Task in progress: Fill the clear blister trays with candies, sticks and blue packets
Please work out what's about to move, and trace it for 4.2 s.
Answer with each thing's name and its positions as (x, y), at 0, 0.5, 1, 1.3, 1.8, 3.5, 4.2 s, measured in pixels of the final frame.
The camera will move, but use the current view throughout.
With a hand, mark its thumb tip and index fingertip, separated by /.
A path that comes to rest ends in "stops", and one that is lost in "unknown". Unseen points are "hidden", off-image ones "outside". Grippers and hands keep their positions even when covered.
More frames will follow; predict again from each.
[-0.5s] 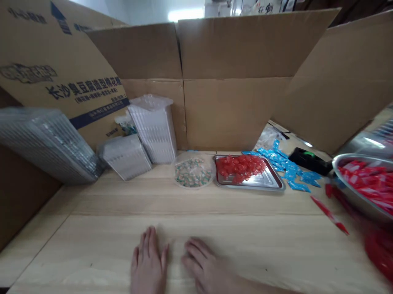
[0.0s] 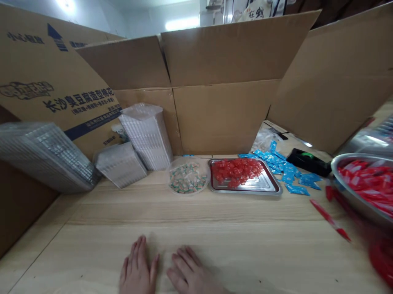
round clear plastic bowl of candies: (188, 177) (188, 177) (188, 177) (188, 178) (188, 178) (185, 187) (151, 280)
clear blister tray: (189, 164) (189, 164) (185, 165) (194, 154) (237, 212) hidden hidden
left hand: (154, 260)/(143, 240) (154, 240)/(155, 232) (172, 183)/(170, 182) (172, 178)/(171, 180) (175, 169)/(173, 169) (68, 254)/(52, 251) outside
right hand: (175, 283)/(169, 272) (196, 192)/(192, 190) (186, 161)/(189, 162) (204, 156)/(204, 159) (254, 208)/(257, 209) (191, 201)/(192, 205) outside

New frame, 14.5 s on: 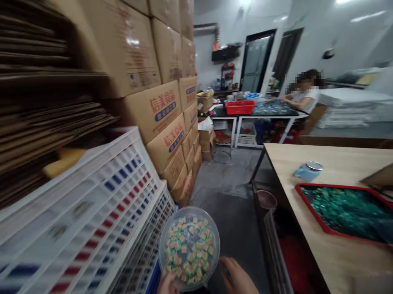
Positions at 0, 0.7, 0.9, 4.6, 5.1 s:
round clear plastic bowl of candies: (190, 248) (229, 156) (221, 141) outside outside
left hand: (175, 269)/(174, 256) (221, 159)/(222, 159) (217, 143)/(217, 143) unknown
right hand: (224, 277)/(215, 264) (242, 165)/(240, 164) (241, 145)/(239, 145) outside outside

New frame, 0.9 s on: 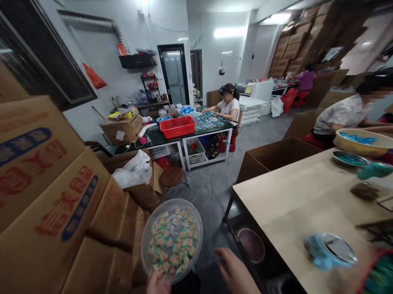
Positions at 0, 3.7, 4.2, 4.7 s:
round clear plastic bowl of candies: (173, 241) (302, 88) (316, 85) (328, 83)
right hand: (223, 264)/(214, 252) (307, 88)/(305, 92) (321, 84)/(318, 87) (332, 81)/(330, 84)

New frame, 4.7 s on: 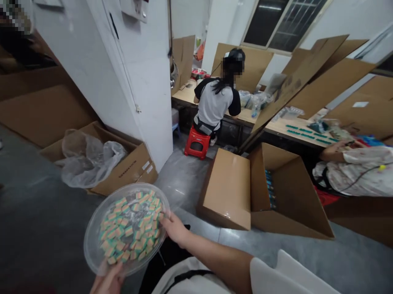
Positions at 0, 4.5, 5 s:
round clear plastic bowl of candies: (127, 229) (88, 148) hidden
large clear plastic bag of candies: (90, 160) hidden (104, 149)
left hand: (121, 249)/(118, 238) (84, 145)/(86, 145) (94, 166)/(94, 167)

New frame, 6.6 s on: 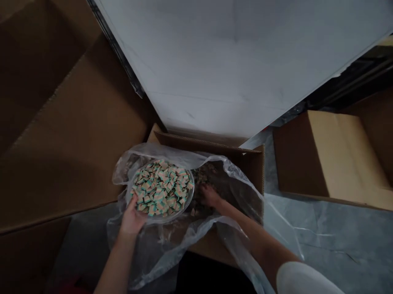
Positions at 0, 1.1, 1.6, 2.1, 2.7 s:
round clear plastic bowl of candies: (161, 189) (171, 205) (164, 206) (163, 208) (165, 210)
left hand: (137, 197)/(141, 188) (158, 203)/(165, 196) (141, 214)/(146, 205) (144, 220)/(147, 216) (141, 229)/(146, 216)
right hand: (199, 204)/(195, 188) (189, 206)/(186, 190) unknown

